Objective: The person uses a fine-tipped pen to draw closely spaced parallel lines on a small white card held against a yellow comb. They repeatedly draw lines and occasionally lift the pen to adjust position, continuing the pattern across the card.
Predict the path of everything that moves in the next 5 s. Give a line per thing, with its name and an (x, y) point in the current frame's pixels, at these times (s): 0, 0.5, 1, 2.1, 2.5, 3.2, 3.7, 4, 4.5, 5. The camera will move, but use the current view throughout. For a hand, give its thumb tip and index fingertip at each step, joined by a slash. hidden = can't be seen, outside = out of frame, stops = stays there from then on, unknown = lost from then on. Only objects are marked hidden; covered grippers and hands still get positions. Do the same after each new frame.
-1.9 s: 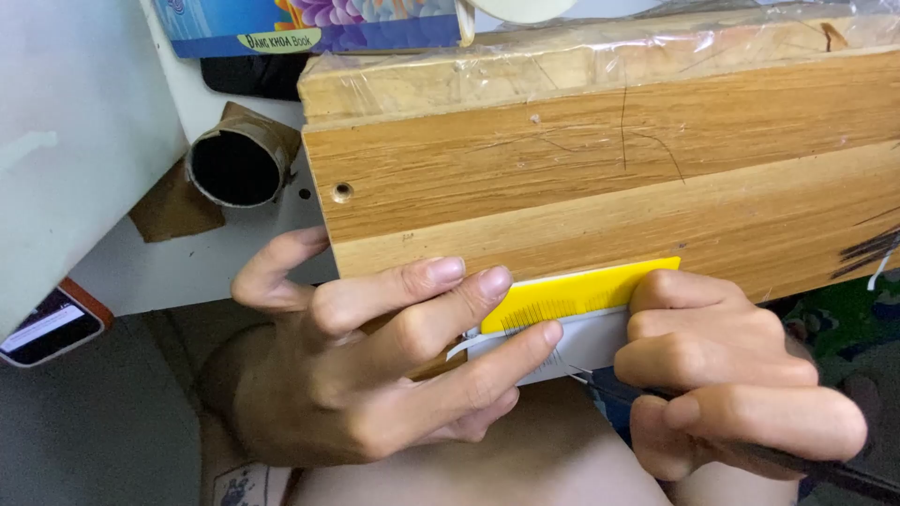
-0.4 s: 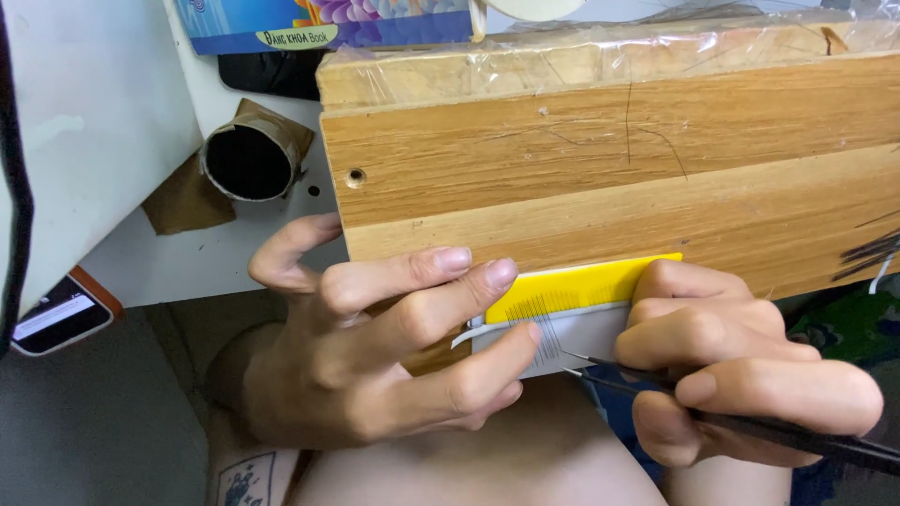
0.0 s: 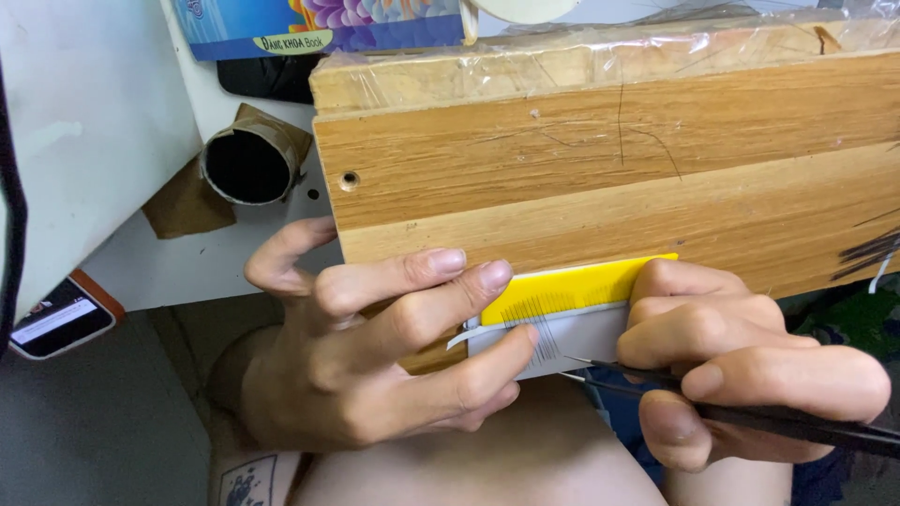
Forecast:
black fine-tipped tweezers: (738, 413) (728, 416) (709, 426) (690, 427) (692, 426) (691, 426) (694, 426) (694, 423) (699, 417) (705, 413)
left hand: (508, 383)/(527, 348) (509, 371)/(517, 353) (507, 357)/(517, 349) (505, 384)/(504, 326) (502, 379)/(500, 325) (501, 382)/(497, 324) (502, 382)/(511, 329) (503, 382)/(511, 325) stops
right hand: (666, 411)/(730, 382) (639, 399)/(709, 388) (599, 396)/(661, 391) (577, 375)/(634, 388) (579, 375)/(626, 390) (572, 369)/(634, 388) (579, 370)/(636, 392) (583, 370)/(645, 389) (596, 361)/(674, 390) (600, 364)/(689, 389)

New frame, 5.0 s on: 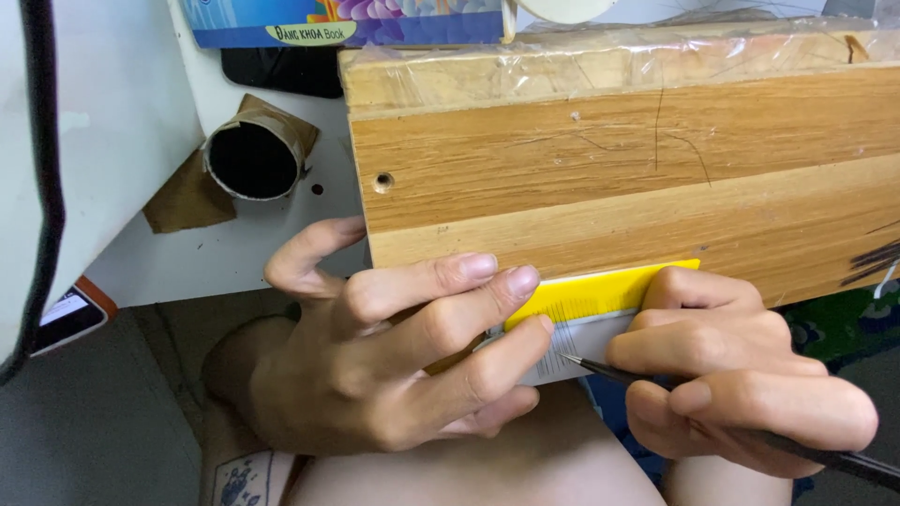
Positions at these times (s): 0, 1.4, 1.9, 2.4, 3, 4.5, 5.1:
left hand: (529, 387)/(534, 329) (528, 389)/(535, 326) (527, 390)/(534, 328) (529, 391)/(534, 332) (521, 352)/(539, 357) (526, 374)/(541, 355) (528, 388)/(537, 352)
right hand: (623, 375)/(718, 401) (624, 372)/(706, 401) (621, 372)/(698, 396) (614, 374)/(691, 394) (641, 391)/(724, 400) (647, 389)/(723, 398) (642, 389)/(720, 405)

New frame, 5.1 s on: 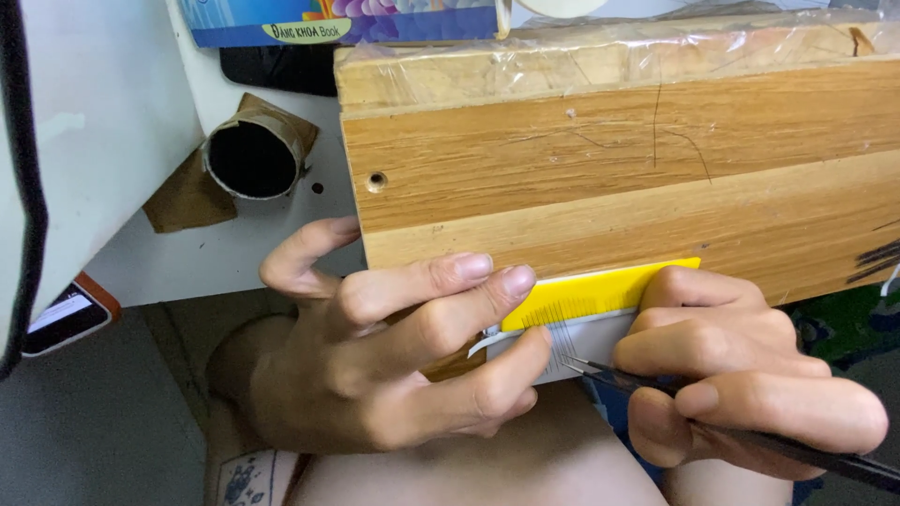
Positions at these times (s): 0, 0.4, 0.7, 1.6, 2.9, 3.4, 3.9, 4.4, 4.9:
black fine-tipped tweezers: (738, 427) (729, 432) (721, 433) (723, 429) (718, 432) (723, 431) (729, 431) (724, 431) (741, 424)
left hand: (528, 387)/(537, 350) (531, 385)/(548, 348) (528, 386)/(538, 341) (526, 393)/(522, 336) (525, 384)/(518, 341) (530, 388)/(520, 341) (530, 392)/(522, 342) (526, 386)/(519, 343) (507, 355)/(540, 358)
right hand: (644, 388)/(724, 405) (622, 390)/(698, 400) (609, 381)/(686, 400) (614, 382)/(686, 396) (607, 381)/(674, 399) (615, 385)/(683, 400) (614, 381)/(702, 398) (613, 381)/(686, 396) (652, 401)/(646, 379)

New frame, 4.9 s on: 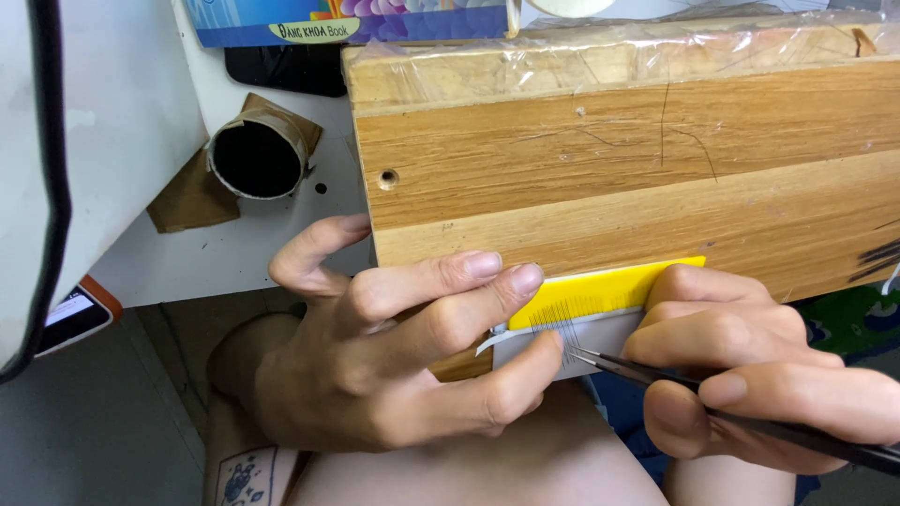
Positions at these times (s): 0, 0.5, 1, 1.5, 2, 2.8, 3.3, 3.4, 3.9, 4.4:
black fine-tipped tweezers: (745, 419) (750, 419) (768, 410) (767, 411) (740, 421) (727, 430) stops
left hand: (514, 351)/(547, 354) (521, 359)/(545, 354) (539, 382)/(552, 346) (544, 390)/(556, 346) (544, 384)/(554, 344) (538, 397)/(536, 327) stops
right hand: (657, 397)/(650, 375) (670, 399)/(700, 401) (691, 414)/(691, 399) (689, 401)/(678, 390) (642, 387)/(714, 391) (621, 386)/(685, 393) (628, 385)/(696, 392) stops

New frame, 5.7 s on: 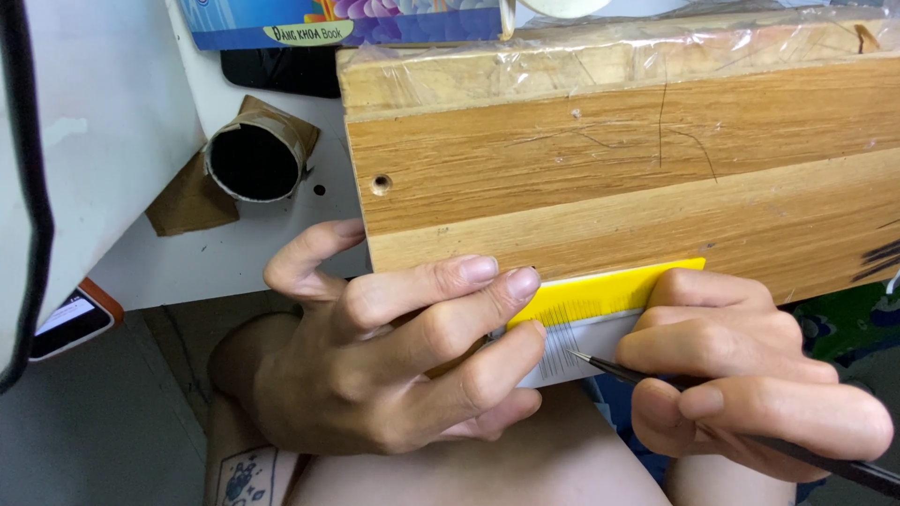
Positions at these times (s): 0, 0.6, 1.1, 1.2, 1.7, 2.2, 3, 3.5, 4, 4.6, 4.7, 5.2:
black fine-tipped tweezers: (741, 429) (745, 428) (746, 428) (746, 430) (744, 430) (738, 429) (736, 432) (733, 433) (745, 426) (755, 428) (757, 428) (797, 435)
left hand: (526, 405)/(527, 330) (524, 408)/(526, 331) (527, 398)/(542, 323) (526, 400)/(541, 324) (523, 398)/(542, 322) (524, 404)/(543, 320) (524, 404)/(543, 320) (527, 402)/(544, 322) (526, 405)/(551, 352) (539, 395)/(556, 344) (539, 396)/(558, 348) (545, 399)/(571, 345)
right hand: (644, 389)/(728, 406) (647, 384)/(730, 404) (648, 380)/(717, 408) (651, 386)/(709, 408) (641, 384)/(714, 407) (636, 394)/(719, 404) (635, 390)/(719, 404) (634, 399)/(713, 405) (663, 399)/(713, 402) (671, 407)/(728, 408) (675, 411)/(740, 409) (721, 435)/(675, 408)

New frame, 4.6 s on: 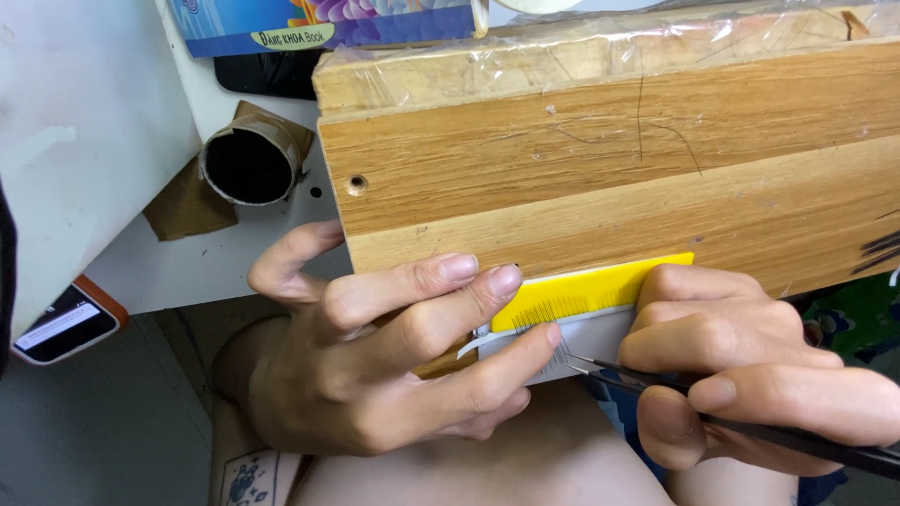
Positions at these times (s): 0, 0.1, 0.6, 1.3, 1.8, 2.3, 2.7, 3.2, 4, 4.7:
black fine-tipped tweezers: (747, 423) (748, 423) (788, 430) (765, 417) (769, 414) (769, 415) (775, 416) (839, 450) outside (825, 342)
left hand: (528, 392)/(544, 340) (527, 392)/(546, 344) (534, 396)/(560, 341) (544, 401)/(564, 342) (545, 404)/(564, 345) (543, 398)/(563, 347) (540, 393)/(563, 350) (549, 425)/(553, 343) (586, 482)/(586, 395) (597, 493)/(616, 431)
right hand: (662, 403)/(718, 403) (666, 407)/(731, 404) (708, 430)/(668, 404) (664, 392)/(725, 387) (669, 394)/(741, 382) (671, 396)/(747, 384) (681, 397)/(760, 389) (792, 449)/(807, 416) outside (861, 304)/(860, 300)

